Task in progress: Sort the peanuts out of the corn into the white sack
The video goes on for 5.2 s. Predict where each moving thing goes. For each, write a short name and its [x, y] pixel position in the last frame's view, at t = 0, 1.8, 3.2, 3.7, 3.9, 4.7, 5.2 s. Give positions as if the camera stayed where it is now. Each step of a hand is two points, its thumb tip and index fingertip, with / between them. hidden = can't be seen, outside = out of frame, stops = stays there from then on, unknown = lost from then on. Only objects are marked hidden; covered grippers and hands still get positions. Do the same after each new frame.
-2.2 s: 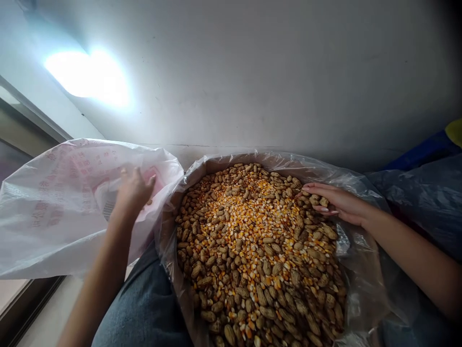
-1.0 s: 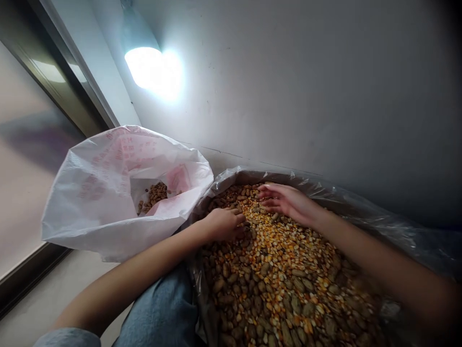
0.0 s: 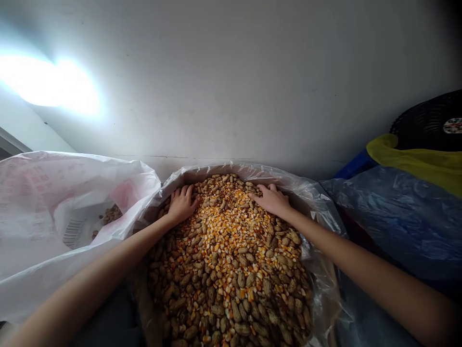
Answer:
handful of peanuts: hidden hidden [192, 206] [202, 217] [203, 221] [209, 221] [209, 219]
right hand: [249, 194]/[257, 186] [268, 180]/[267, 181] [265, 180]/[252, 180] [264, 182]/[253, 181] [263, 182]/[253, 182] [256, 187]/[247, 187] [256, 187]/[247, 188]

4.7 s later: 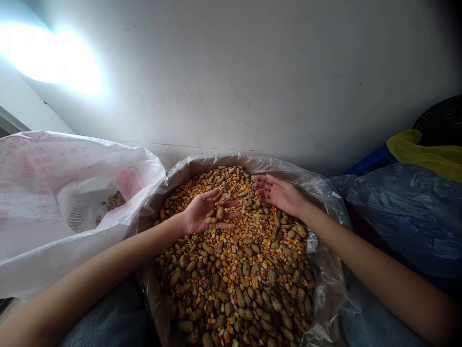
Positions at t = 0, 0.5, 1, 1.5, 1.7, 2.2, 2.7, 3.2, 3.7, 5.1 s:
handful of peanuts: [218, 211] [217, 209] [212, 212] [204, 196] [206, 197] [209, 203] [211, 211] [209, 209] [211, 211] [213, 213]
left hand: [220, 191]/[227, 198] [219, 192]/[229, 197] [219, 193]/[231, 198] [203, 184]/[212, 179] [205, 182]/[214, 183] [213, 191]/[220, 193] [215, 199]/[219, 201] [214, 198]/[219, 200] [216, 200]/[223, 202] [218, 202]/[224, 204]
right hand: [267, 179]/[257, 178] [267, 179]/[256, 179] [266, 179]/[256, 180] [232, 215]/[227, 210] [230, 213]/[228, 211] [229, 207]/[227, 205] [221, 214]/[217, 209] [213, 237]/[211, 234] [224, 252]/[221, 250] [244, 239]/[244, 239]

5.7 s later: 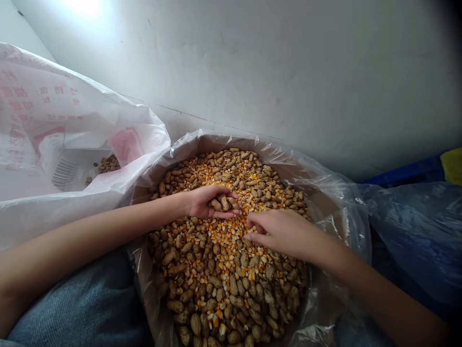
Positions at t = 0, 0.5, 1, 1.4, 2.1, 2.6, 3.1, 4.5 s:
right hand: [247, 230]/[252, 229] [248, 222]/[247, 220] [240, 242]/[240, 244] [232, 247]/[228, 240] [230, 240]/[226, 236] [221, 254]/[221, 250] [240, 207]/[232, 196] [242, 206]/[235, 200]

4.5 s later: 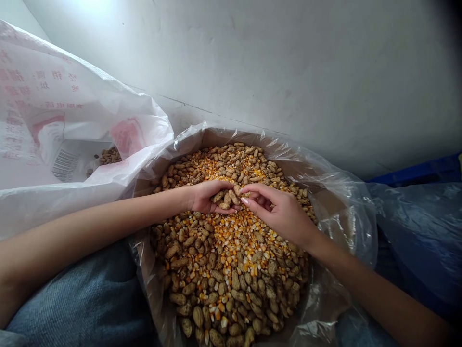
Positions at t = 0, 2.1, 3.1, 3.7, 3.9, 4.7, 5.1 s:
handful of peanuts: [227, 198] [99, 133] hidden hidden hidden hidden hidden
handful of peanuts: hidden hidden hidden [210, 189] [214, 198] [209, 202] [208, 198]
left hand: [235, 189]/[240, 195] [89, 126]/[115, 106] [224, 180]/[229, 187] [218, 177]/[224, 183] [226, 186]/[229, 195] [224, 186]/[227, 193] [222, 185]/[225, 191]
right hand: [248, 202]/[241, 195] [245, 198]/[237, 196] [230, 207]/[227, 205] [216, 230]/[214, 225] [226, 212]/[223, 210] [219, 223]/[211, 216] [212, 243]/[206, 237]

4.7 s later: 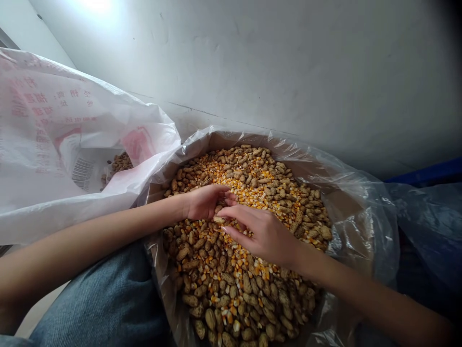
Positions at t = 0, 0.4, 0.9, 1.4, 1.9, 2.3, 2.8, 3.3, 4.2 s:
left hand: [233, 190]/[236, 198] [230, 190]/[234, 195] [228, 188]/[232, 192] [227, 187]/[231, 192] [235, 194]/[239, 204] [237, 201]/[242, 211] [235, 195]/[240, 203] [234, 195]/[239, 202] [231, 194]/[238, 202]
right hand: [230, 229]/[222, 222] [223, 247]/[216, 241] [229, 247]/[220, 245] [232, 248]/[226, 250] [236, 226]/[225, 226] [238, 217]/[230, 214] [221, 267]/[202, 254] [226, 248]/[215, 247] [226, 268]/[216, 262]

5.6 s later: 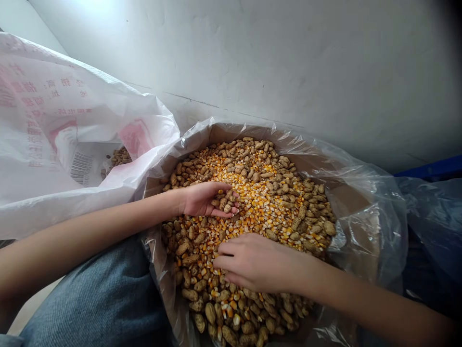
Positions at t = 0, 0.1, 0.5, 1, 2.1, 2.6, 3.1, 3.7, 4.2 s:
right hand: [227, 275]/[223, 269] [226, 266]/[222, 261] [226, 256]/[225, 255] [246, 209]/[242, 212] [234, 238]/[229, 237] [235, 218]/[226, 208] [229, 252]/[226, 247] [237, 238]/[236, 237] [234, 229]/[225, 221]

